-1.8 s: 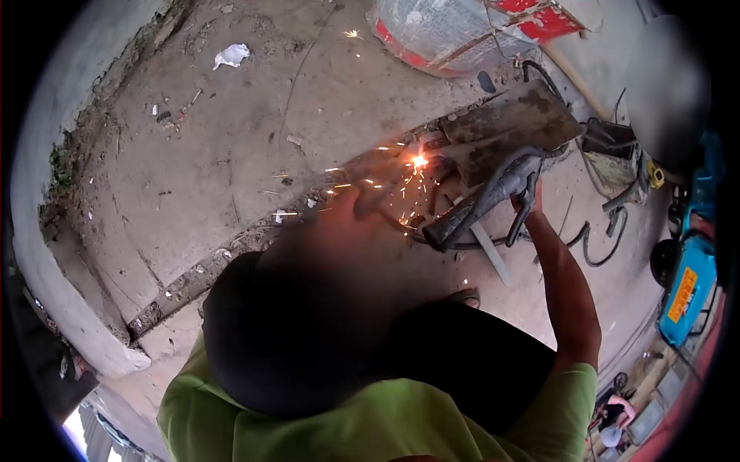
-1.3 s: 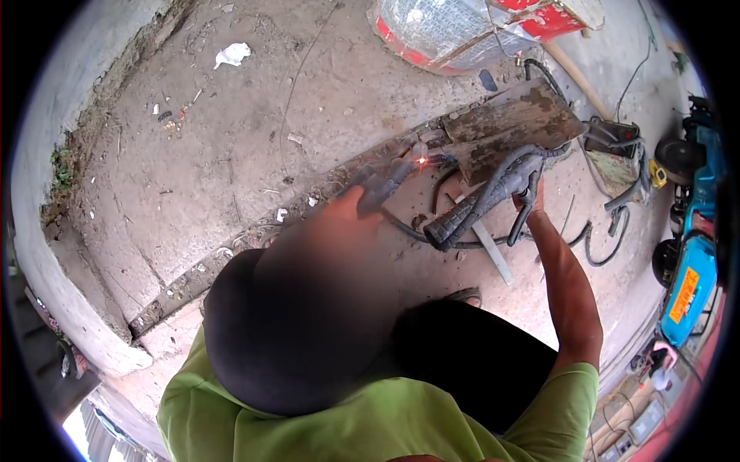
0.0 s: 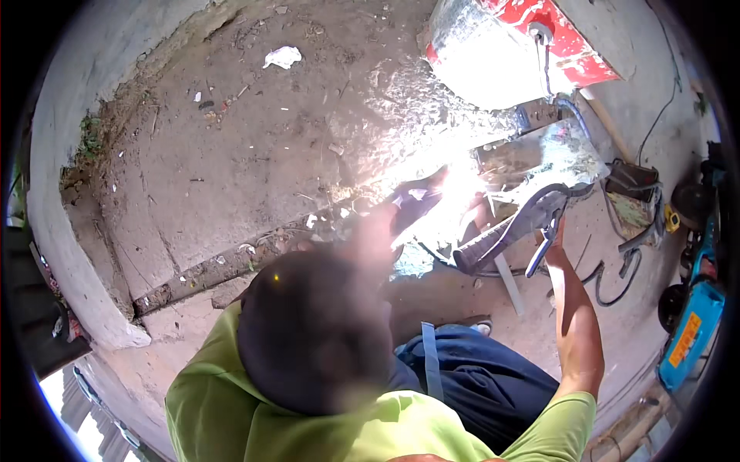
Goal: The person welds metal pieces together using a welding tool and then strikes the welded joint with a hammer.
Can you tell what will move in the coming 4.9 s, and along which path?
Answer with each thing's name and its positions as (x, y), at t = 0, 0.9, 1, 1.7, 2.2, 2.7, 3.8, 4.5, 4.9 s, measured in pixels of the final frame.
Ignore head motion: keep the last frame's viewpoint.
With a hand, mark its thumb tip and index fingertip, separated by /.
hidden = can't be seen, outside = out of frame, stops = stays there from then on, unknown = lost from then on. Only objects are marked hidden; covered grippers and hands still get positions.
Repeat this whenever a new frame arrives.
grey welding electrode holder: (414, 201) (414, 206) (414, 206) (419, 203) (411, 191) (403, 178) (340, 217) stops
rusty metal shovel blade: (538, 162) (538, 164) (538, 163) (536, 163) (542, 153) (534, 157) (535, 150) (546, 137) (551, 134)
tape-wrapped welding ground clamp: (515, 228) (509, 229) (509, 229) (509, 227) (524, 204) (486, 207) (495, 187) (478, 140) (485, 140)
left hand: (419, 233)/(408, 200) (408, 234)/(390, 218) (409, 234)/(390, 218) (409, 235)/(392, 218) (400, 234)/(387, 206) (399, 221)/(387, 198) (292, 148)/(290, 128) (454, 171)/(458, 134) (453, 159)/(475, 110)
right hand: (544, 223)/(543, 213) (552, 200)/(541, 195) (552, 200)/(542, 195) (551, 200)/(543, 193) (534, 210)/(528, 196) (510, 209)/(519, 199) (530, 188)/(529, 182) (521, 158)/(526, 159) (522, 159)/(527, 160)

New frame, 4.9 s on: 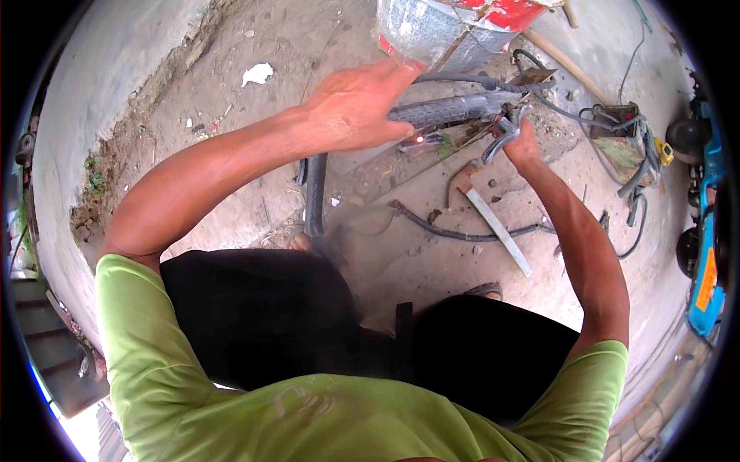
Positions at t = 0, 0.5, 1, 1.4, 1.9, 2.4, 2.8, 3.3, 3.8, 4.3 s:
grey welding electrode holder: (314, 187) (314, 187) (314, 187) (314, 187) (314, 187) (314, 187) (314, 187) (314, 187) (317, 152) (334, 152)
rusty metal shovel blade: (515, 90) (519, 91) (531, 110) (537, 113) (507, 136) (492, 148) stops
tape-wrapped welding ground clamp: (453, 111) (463, 112) (483, 118) (474, 120) (493, 172) (490, 191) (486, 203) (484, 204) (482, 196) (481, 193)
left hand: (406, 122)/(414, 75) (412, 124)/(427, 74) (424, 98)/(437, 44) (369, 164)/(373, 134) (406, 260)/(410, 245) (412, 260)/(414, 246) (410, 254)/(412, 244) (372, 220)/(370, 209) (333, 192)/(314, 181) (342, 202)/(335, 182)
right hand: (492, 120)/(499, 121) (494, 123)/(502, 127) (509, 123)/(504, 141) (507, 128)/(501, 146) (506, 160)/(502, 177) (490, 176)/(486, 192) (485, 180)/(481, 194) stops

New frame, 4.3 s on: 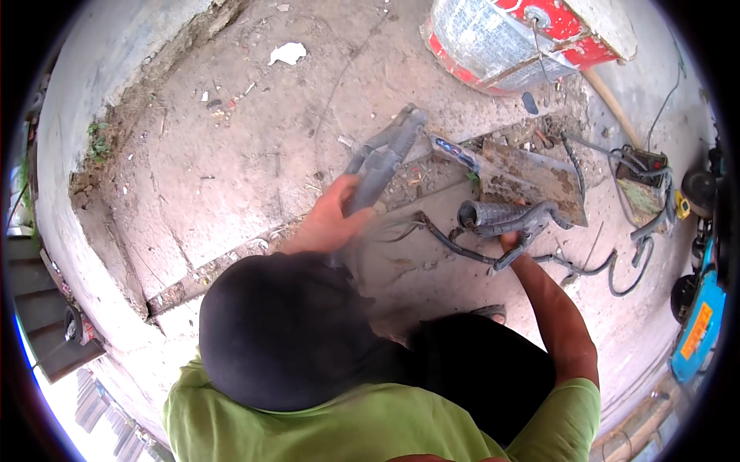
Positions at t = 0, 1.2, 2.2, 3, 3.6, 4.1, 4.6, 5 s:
grey welding electrode holder: (380, 167) (392, 168) (391, 163) (392, 166) (382, 187) (393, 165) stops
left hand: (367, 209)/(360, 185) (388, 204)/(377, 177) (382, 206)/(373, 183) stops
right hand: (515, 209)/(504, 217) (499, 197)/(488, 202) (507, 212)/(491, 211) (511, 213)/(493, 209) (504, 210)/(486, 205) (508, 215)/(487, 206) (508, 216)/(486, 206) (502, 212)/(480, 201)

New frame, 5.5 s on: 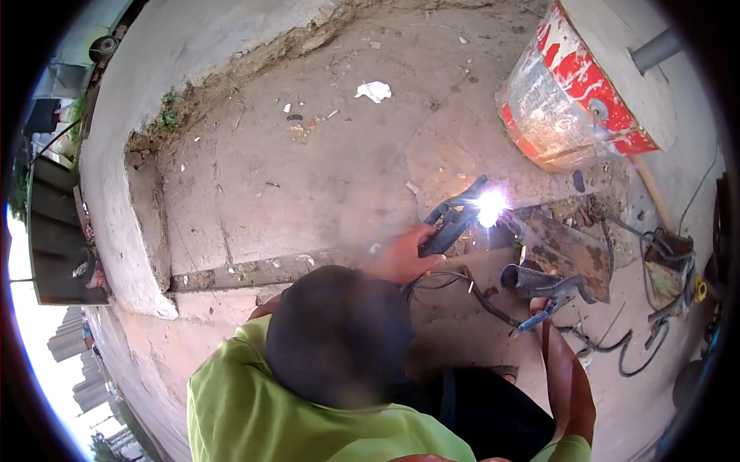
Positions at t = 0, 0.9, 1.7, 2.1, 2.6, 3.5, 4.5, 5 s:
grey welding electrode holder: (451, 224) (447, 219) (435, 229) (444, 210) (447, 222) stops
right hand: (535, 273)/(517, 260) (545, 288)/(512, 262) (546, 278)/(515, 251) (542, 282)/(510, 255) (545, 293)/(513, 263) (543, 278)/(511, 250) (545, 296)/(514, 261) (545, 297)/(514, 262)

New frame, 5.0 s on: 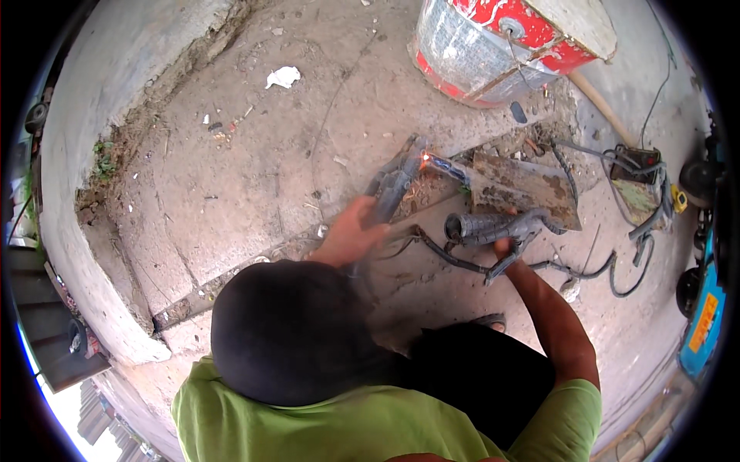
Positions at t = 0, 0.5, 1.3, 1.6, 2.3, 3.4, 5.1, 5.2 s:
right hand: (511, 242)/(471, 213) (503, 228)/(466, 203) (524, 243)/(482, 208) (511, 245)/(468, 210) (504, 238)/(469, 207) (497, 239)/(470, 210) unknown

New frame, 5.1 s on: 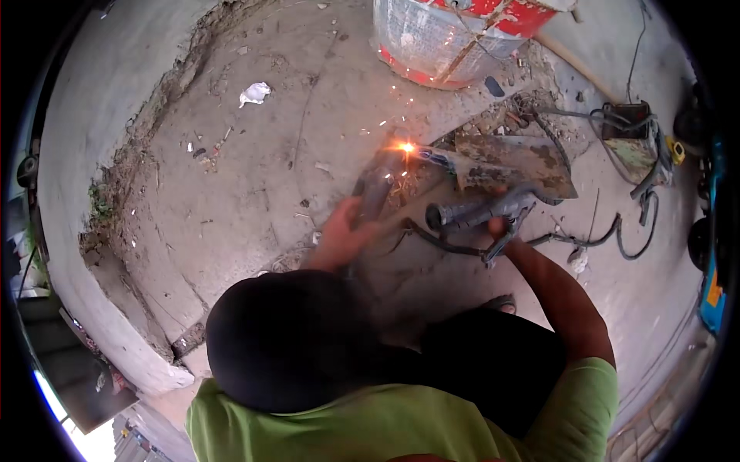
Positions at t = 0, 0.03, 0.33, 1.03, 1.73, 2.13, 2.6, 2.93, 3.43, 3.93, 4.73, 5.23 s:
grey welding electrode holder: (377, 185) (377, 186) (379, 186) (377, 189) (374, 181) (377, 186) (380, 185) (381, 185) (380, 185) (382, 184) (313, 182) (287, 191)
left hand: (372, 225)/(368, 203) (373, 225)/(368, 203) (374, 227)/(370, 205) (374, 225)/(367, 204) (371, 224)/(365, 199) (373, 225)/(368, 204) (373, 225)/(367, 205) (372, 226)/(367, 205) (374, 225)/(365, 200) (374, 225)/(364, 200) (321, 209)/(311, 196) (299, 217)/(285, 206)

